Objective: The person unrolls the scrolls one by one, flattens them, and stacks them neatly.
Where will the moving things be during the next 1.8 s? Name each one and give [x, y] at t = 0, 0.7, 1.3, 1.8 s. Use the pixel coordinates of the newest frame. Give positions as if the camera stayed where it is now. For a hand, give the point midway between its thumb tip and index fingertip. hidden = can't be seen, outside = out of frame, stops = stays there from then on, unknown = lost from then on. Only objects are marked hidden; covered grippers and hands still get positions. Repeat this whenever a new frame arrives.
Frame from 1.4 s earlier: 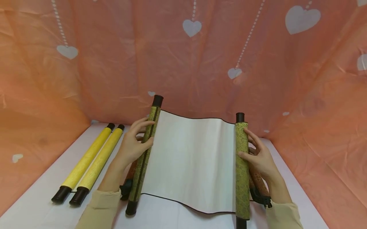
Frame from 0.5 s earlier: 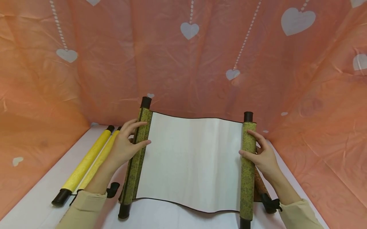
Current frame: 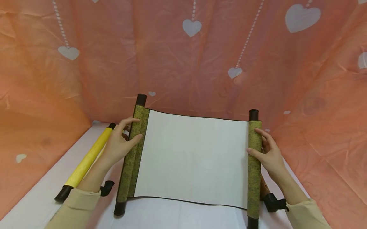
left hand: [138, 128] [128, 127] [129, 130] [124, 127]

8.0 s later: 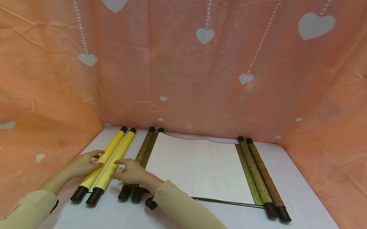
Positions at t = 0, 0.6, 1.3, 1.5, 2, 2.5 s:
yellow scroll: [109, 163] [111, 163] [112, 159] [116, 153] [135, 139] [171, 136]
left hand: [101, 158] [105, 159] [106, 156] [110, 151] [127, 143] [162, 145]
right hand: [109, 169] [109, 168] [111, 165] [115, 161] [136, 150] [173, 142]

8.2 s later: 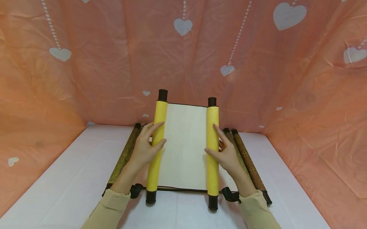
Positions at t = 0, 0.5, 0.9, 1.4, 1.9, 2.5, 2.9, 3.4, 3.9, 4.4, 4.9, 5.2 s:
yellow scroll: [185, 147] [184, 146] [184, 149] [183, 151] [184, 147] [186, 146] [184, 148] [185, 149] [187, 149] [186, 155] stops
left hand: [163, 131] [154, 126] [150, 125] [157, 127] [151, 124] [144, 123] [142, 121] [145, 121] [142, 122] [149, 126] [149, 126] [146, 125]
right hand: [208, 137] [214, 134] [217, 134] [213, 135] [218, 133] [227, 132] [226, 133] [223, 133] [232, 132] [225, 134] [227, 133] [232, 132]

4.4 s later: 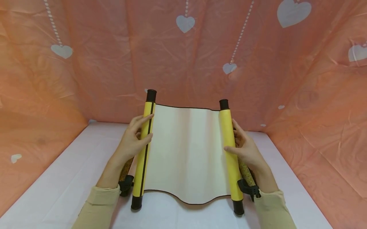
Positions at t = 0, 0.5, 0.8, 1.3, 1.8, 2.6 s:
right hand: [226, 132] [229, 132] [234, 130] [231, 131] [236, 130] [234, 132]

